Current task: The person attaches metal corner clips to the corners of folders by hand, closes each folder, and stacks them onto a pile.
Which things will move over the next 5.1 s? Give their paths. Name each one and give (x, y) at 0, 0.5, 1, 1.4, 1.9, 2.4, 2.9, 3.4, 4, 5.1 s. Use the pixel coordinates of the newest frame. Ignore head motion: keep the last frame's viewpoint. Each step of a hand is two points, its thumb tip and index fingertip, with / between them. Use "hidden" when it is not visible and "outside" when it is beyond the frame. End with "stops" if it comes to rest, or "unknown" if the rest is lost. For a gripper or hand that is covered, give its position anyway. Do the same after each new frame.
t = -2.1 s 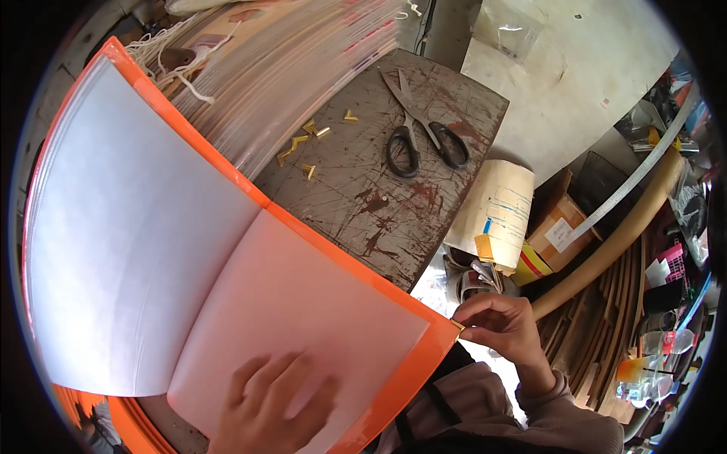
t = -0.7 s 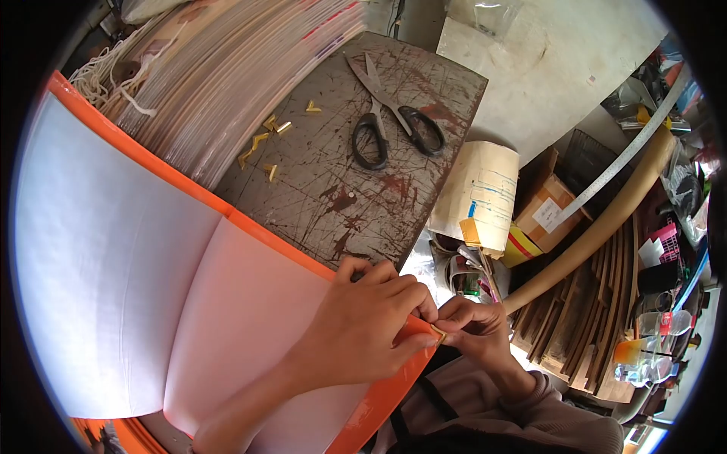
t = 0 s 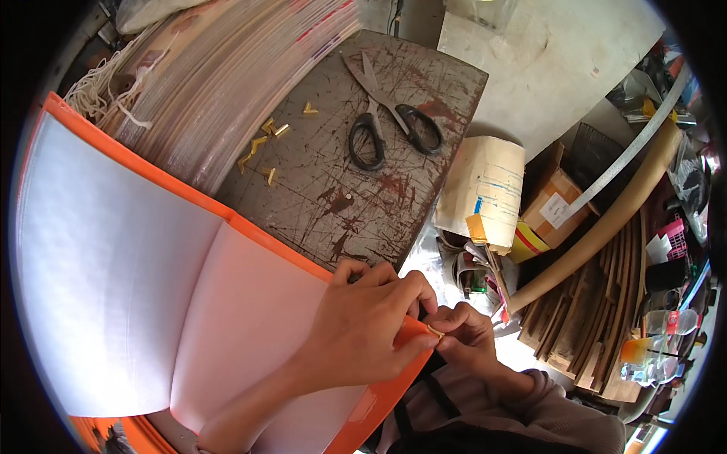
orange folder with clear sleeves: (190, 309) (190, 310) (190, 309) (192, 312) (194, 311) (194, 311) (194, 311) (192, 316) (192, 319) (190, 325)
left hand: (432, 341)/(422, 310) (426, 350)/(430, 308) (429, 343)/(434, 307) (431, 345)/(437, 307) (273, 318)/(272, 292) outside outside outside outside outside
right hand: (435, 348)/(433, 333) (443, 342)/(439, 324) (436, 344)/(438, 334) (433, 348)/(432, 328) (348, 208)/(329, 201) (286, 223)/(272, 215) outside outside outside outside

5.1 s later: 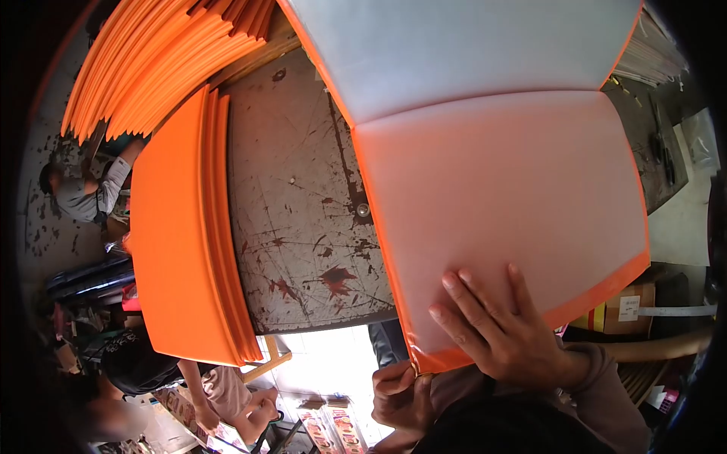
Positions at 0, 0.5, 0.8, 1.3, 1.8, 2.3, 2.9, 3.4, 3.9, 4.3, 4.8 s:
orange folder with clear sleeves: (479, 96) (484, 97) (486, 97) (511, 97) (511, 97) (511, 97) (511, 97) (519, 99) (516, 99) (519, 96) (514, 101)
left hand: (425, 374)/(410, 378) (416, 385)/(401, 361) (411, 372)/(403, 364) (372, 369)/(339, 346) (143, 267)/(121, 233) unknown
right hand: (464, 342)/(443, 303) (470, 333)/(454, 289) (466, 338)/(454, 298) (545, 346)/(553, 291) (632, 99)/(633, 92) unknown

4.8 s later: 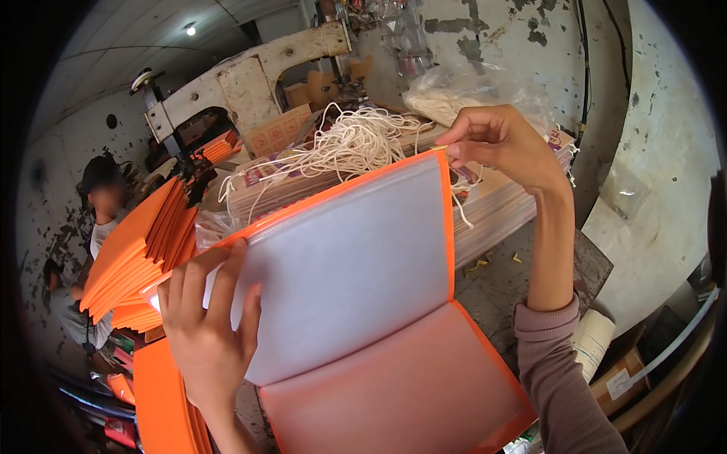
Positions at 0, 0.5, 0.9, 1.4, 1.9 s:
left hand: (249, 290)/(235, 250) (265, 281)/(233, 243) (262, 295)/(237, 279) outside (213, 316)/(188, 274)

